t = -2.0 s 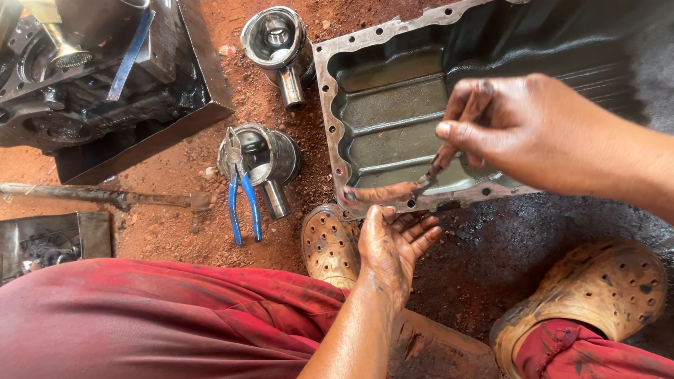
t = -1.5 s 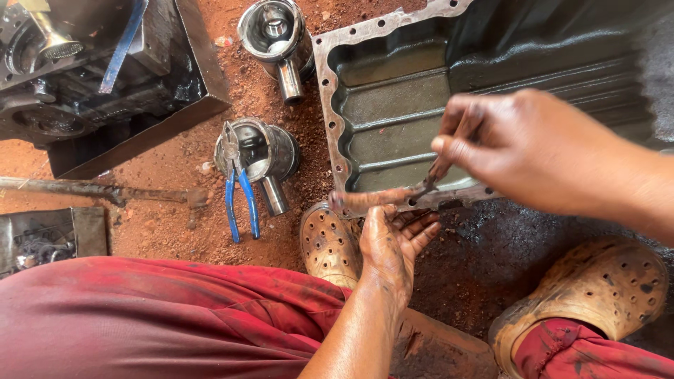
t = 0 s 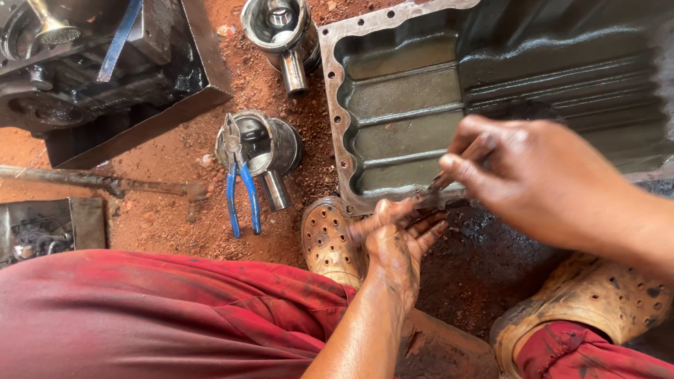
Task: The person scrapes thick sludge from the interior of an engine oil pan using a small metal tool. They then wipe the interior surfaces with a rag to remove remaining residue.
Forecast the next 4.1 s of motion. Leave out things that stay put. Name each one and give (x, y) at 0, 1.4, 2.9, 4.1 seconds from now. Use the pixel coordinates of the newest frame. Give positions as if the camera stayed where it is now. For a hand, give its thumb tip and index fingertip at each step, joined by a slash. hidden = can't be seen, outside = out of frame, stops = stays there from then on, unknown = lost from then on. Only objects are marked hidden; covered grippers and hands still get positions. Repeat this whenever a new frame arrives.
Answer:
rusty long-nose pliers with reddish-brown handles: (430, 196) (620, 146) outside outside
left hand: (396, 198)/(411, 202) (467, 235)/(466, 259) outside outside
right hand: (438, 157)/(450, 159) outside outside outside

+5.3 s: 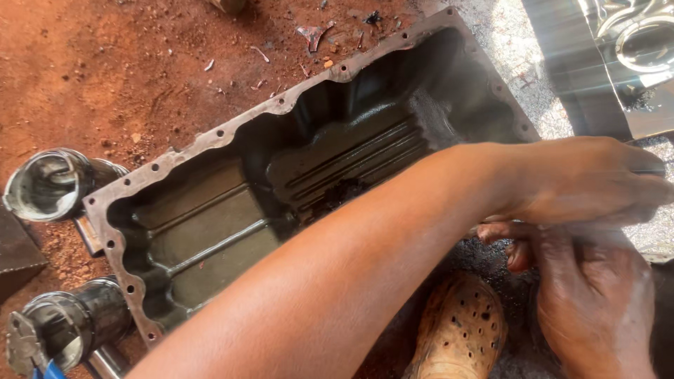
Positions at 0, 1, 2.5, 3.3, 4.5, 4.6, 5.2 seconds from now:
left hand: (660, 227)/outside (648, 87)/(595, 171) (669, 115)/(625, 168) (622, 103)/(584, 117) outside/(617, 147) outside/(618, 144) outside/(622, 166)
right hand: (540, 213)/(507, 221) (611, 182)/(589, 202) (596, 195)/(602, 197) (556, 206)/(562, 185) (604, 187)/(610, 161) (604, 182)/(612, 173) (590, 184)/(606, 170)

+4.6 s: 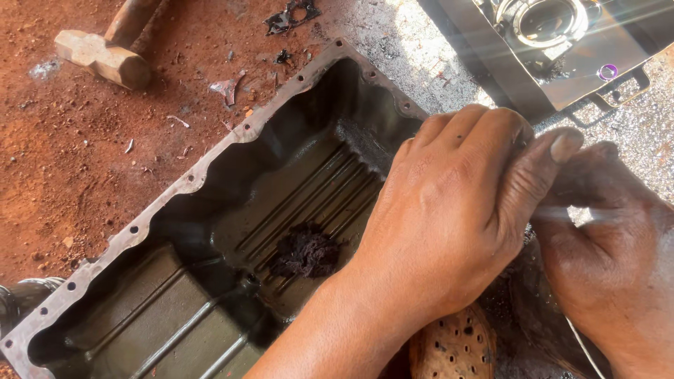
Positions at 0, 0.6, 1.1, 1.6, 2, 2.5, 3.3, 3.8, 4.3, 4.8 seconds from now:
rusty long-nose pliers with reddish-brown handles: hidden hidden (489, 190) (517, 186) (530, 165) (526, 168) (619, 143) hidden hidden hidden
left hand: (569, 150)/(517, 169) (603, 156)/(528, 192) (451, 154)/(441, 141) (461, 306)/(449, 295) (416, 278)/(405, 273) (416, 205)/(390, 161) (569, 129)/(575, 96) (624, 104)/(595, 120) (635, 86)/(622, 89) (566, 63)/(558, 65)
right hand: (528, 193)/(533, 181) (515, 199)/(527, 179) (528, 194)/(539, 191) (555, 189)/(556, 196) (615, 170)/(615, 170) (595, 161)/(592, 163) (582, 145)/(587, 159) (551, 163)/(564, 148) (565, 166)/(598, 153) (530, 173)/(529, 165)

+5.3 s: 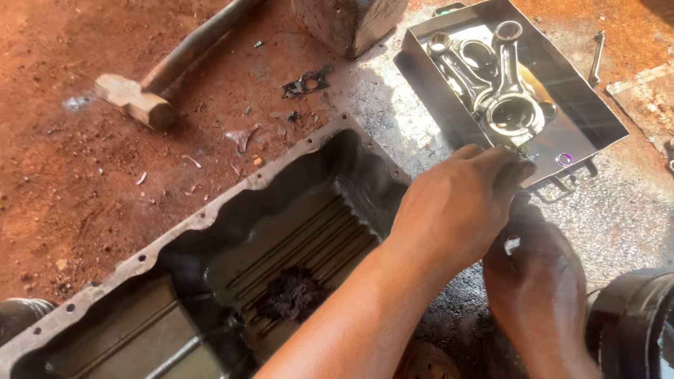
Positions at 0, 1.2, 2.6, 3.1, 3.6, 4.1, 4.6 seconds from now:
rusty long-nose pliers with reddish-brown handles: hidden (562, 203) hidden hidden (485, 160) hidden hidden
left hand: (523, 167)/(523, 165) (534, 203)/(520, 202) (492, 142)/(489, 131) (483, 142)/(488, 134) (490, 139)/(481, 121) (484, 159)/(492, 148) (446, 110)/(434, 125)
right hand: (497, 242)/(500, 231) (531, 217)/(539, 211) (469, 188)/(472, 177) (462, 188)/(467, 189) (457, 186)/(462, 188) (475, 175)/(469, 170) (437, 146)/(445, 133)

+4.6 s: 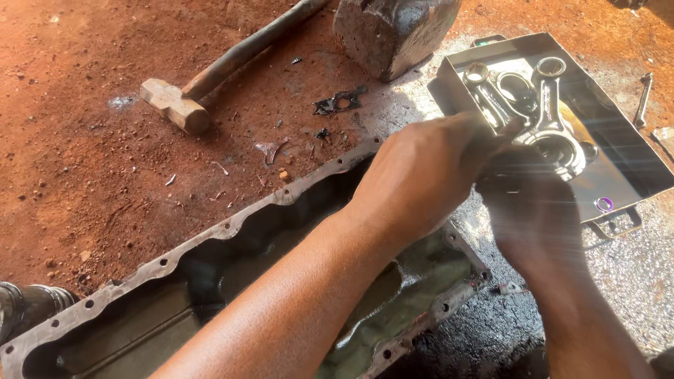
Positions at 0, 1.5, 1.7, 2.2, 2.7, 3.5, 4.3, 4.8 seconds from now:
rusty long-nose pliers with reddish-brown handles: hidden hidden hidden hidden hidden (515, 217) (467, 248) (479, 246)
left hand: (497, 139)/(481, 153) (480, 133)/(467, 135) (486, 149)/(474, 156) (481, 148)/(461, 158) (517, 134)/(502, 134) (499, 175)/(493, 172) (523, 319)/(517, 284) (431, 211)/(431, 192)
right hand: (478, 173)/(487, 160) (460, 184)/(457, 186) (481, 169)/(480, 173) (477, 159)/(489, 183) (507, 167)/(498, 168) (496, 216)/(497, 215) (500, 285)/(485, 268) (475, 286)/(469, 265)

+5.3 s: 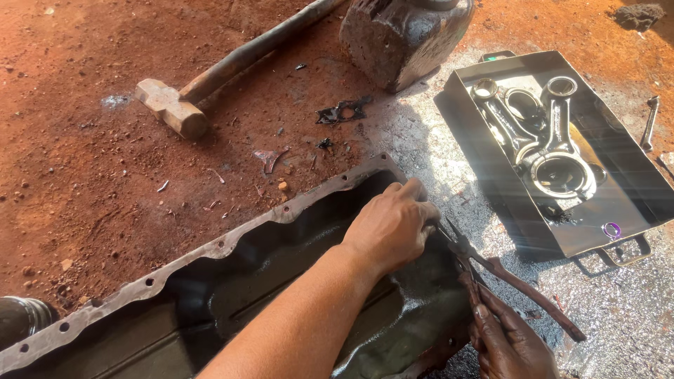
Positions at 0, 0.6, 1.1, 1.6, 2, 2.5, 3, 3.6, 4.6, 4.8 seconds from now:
rusty long-nose pliers with reddish-brown handles: (482, 268) (496, 268) (473, 242) (456, 307) (416, 250) (414, 242) (412, 233) (190, 286) (398, 227) (420, 249)
left hand: (429, 230)/(436, 219) (424, 209)/(425, 212) (394, 237)/(386, 225) (458, 253)/(428, 250) (405, 264)/(399, 271) (396, 248)/(404, 243) (376, 256)/(387, 251) (173, 305)/(182, 271) (399, 253)/(372, 214) (398, 247)/(381, 212)
right hand: (482, 314)/(473, 291) (498, 313)/(488, 293) (469, 297)/(475, 263) (434, 311)/(451, 274) (388, 314)/(412, 264) (408, 341)/(435, 297) (460, 324)/(477, 295) (446, 244)/(461, 201) (425, 272)/(425, 235) (428, 261)/(428, 213)

